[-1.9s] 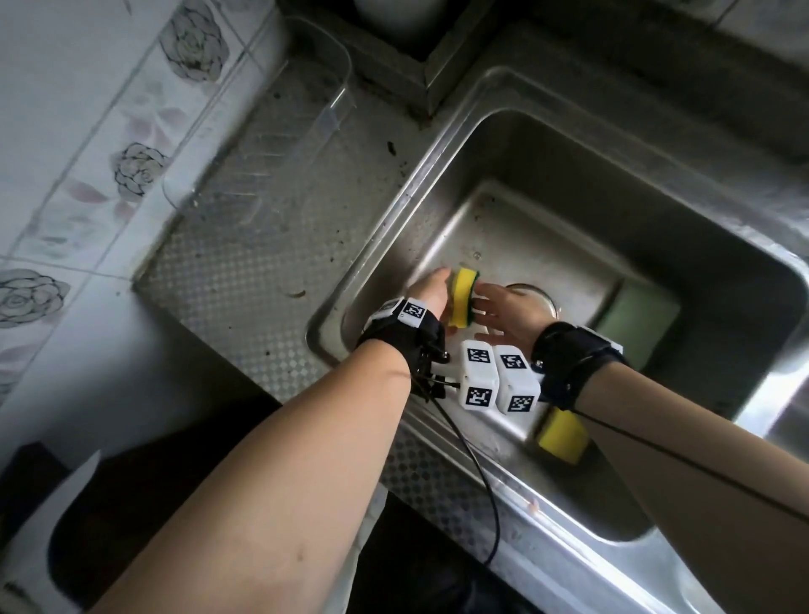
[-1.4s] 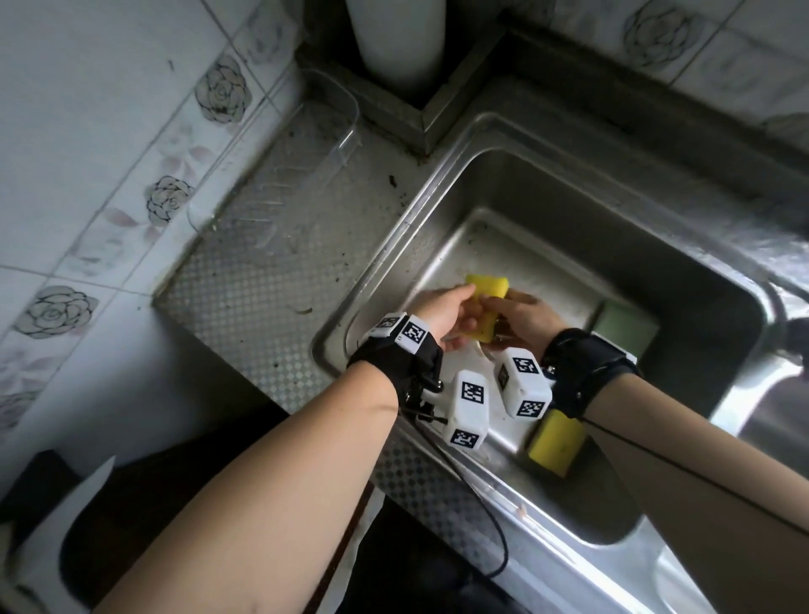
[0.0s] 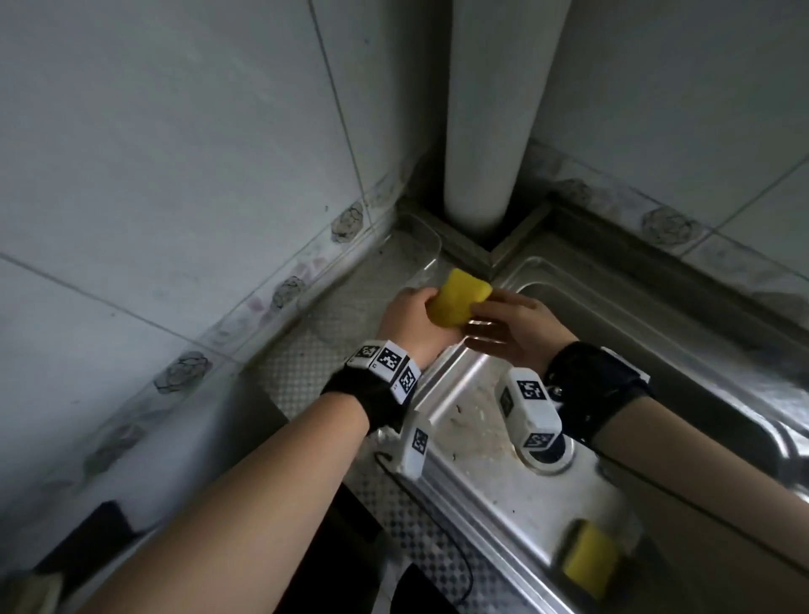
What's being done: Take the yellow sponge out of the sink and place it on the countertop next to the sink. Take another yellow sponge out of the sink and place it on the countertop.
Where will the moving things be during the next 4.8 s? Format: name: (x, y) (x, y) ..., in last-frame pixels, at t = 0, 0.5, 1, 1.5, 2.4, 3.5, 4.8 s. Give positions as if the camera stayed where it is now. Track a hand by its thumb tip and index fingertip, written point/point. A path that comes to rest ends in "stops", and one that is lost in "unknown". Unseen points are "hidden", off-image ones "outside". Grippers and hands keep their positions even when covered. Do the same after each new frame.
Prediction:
yellow sponge: (459, 297) (339, 312) (350, 310) (326, 326) stops
yellow sponge: (590, 558) (590, 558) (590, 558) (590, 558) (587, 553) (535, 419) (370, 308)
left hand: (466, 331)/(452, 303) (333, 327)/(326, 301) (371, 308)/(365, 298) (593, 451)/(590, 461) (594, 529)/(580, 531) (544, 419)/(532, 394) (375, 264)/(366, 302)
right hand: (470, 309)/(466, 301) (451, 332)/(445, 329) (520, 370)/(510, 370) (625, 471)/(618, 471) (607, 542)/(602, 551) (549, 426)/(542, 409) (519, 383)/(507, 382)

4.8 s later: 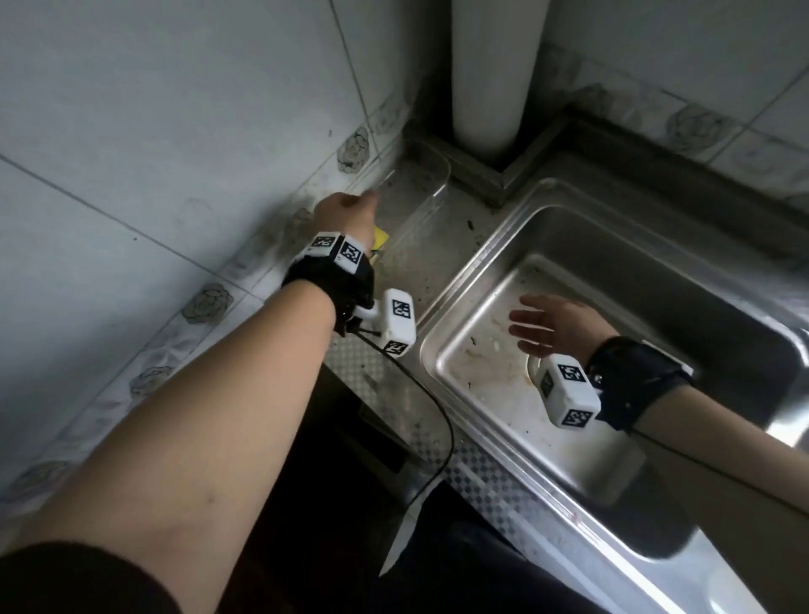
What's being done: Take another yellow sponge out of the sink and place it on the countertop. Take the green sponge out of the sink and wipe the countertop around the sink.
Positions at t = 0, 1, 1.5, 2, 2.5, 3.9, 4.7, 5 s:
yellow sponge: (379, 238) (356, 236) stops
light green sponge: (662, 376) (662, 376) (621, 362) (574, 361) (545, 250) (427, 348) (653, 567) (723, 510)
left hand: (379, 184)/(373, 226) (627, 386)/(627, 378) (629, 347)/(603, 365) (563, 357)/(558, 365) (552, 260)/(537, 228) (409, 354)/(446, 334) (656, 599)/(663, 540) (724, 544)/(710, 516)
right hand: (528, 300)/(517, 302) (687, 382)/(678, 388) (630, 358)/(631, 360) (578, 370)/(566, 353) (599, 332)/(601, 326) (616, 379)/(606, 380) (765, 461)/(749, 459) outside/(802, 481)

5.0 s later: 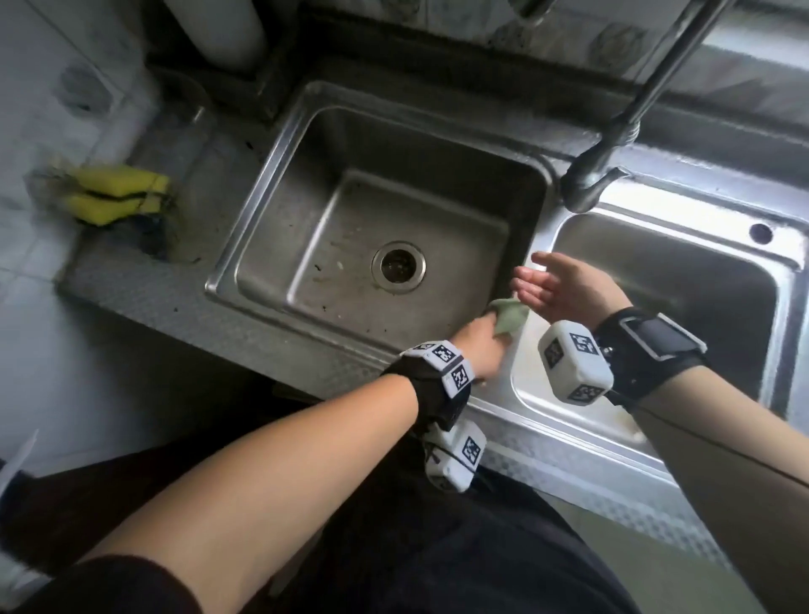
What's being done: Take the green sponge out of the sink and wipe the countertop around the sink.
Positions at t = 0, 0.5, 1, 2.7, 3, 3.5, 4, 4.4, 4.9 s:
light green sponge: (508, 315) (510, 307) (406, 329) (450, 124) (347, 71) (540, 131) (370, 105) (280, 157) (268, 281)
left hand: (504, 336)/(501, 324) (489, 323)/(498, 321) (407, 326)/(409, 314) (443, 132)/(447, 133) (330, 91)/(349, 69) (516, 146)/(539, 119) (355, 127)/(381, 103) (277, 163)/(283, 150) (257, 286)/(268, 263)
right hand: (537, 255)/(530, 258) (582, 266)/(575, 269) (578, 255)/(572, 256) (452, 123)/(453, 120) (365, 112)/(357, 106) (492, 188)/(488, 184) (454, 190)/(447, 187) (381, 186)/(372, 186) (323, 219)/(318, 220)

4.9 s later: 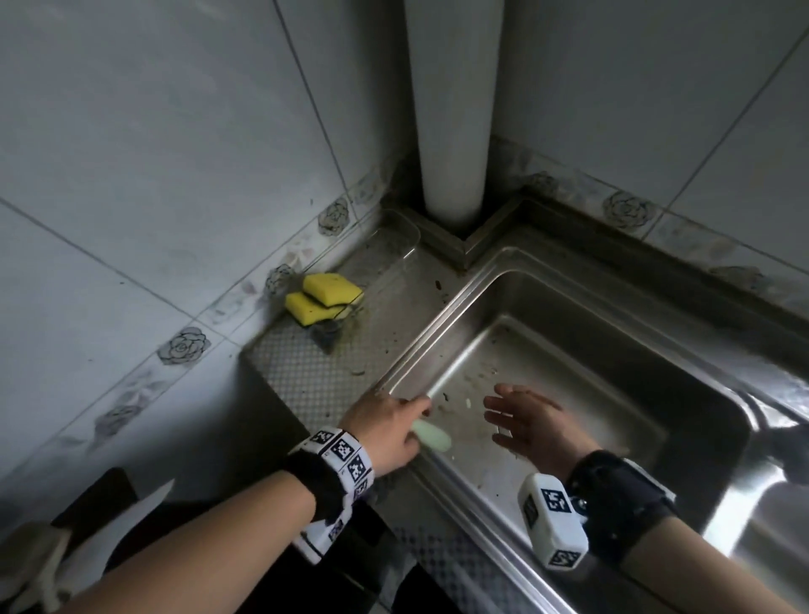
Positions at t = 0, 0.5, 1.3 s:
light green sponge: (429, 434) (386, 315) (343, 261)
left hand: (418, 436)/(432, 414) (371, 313)/(350, 290) (323, 255)/(332, 246)
right hand: (502, 395)/(493, 390) (416, 311)/(426, 301) (354, 250)/(347, 249)

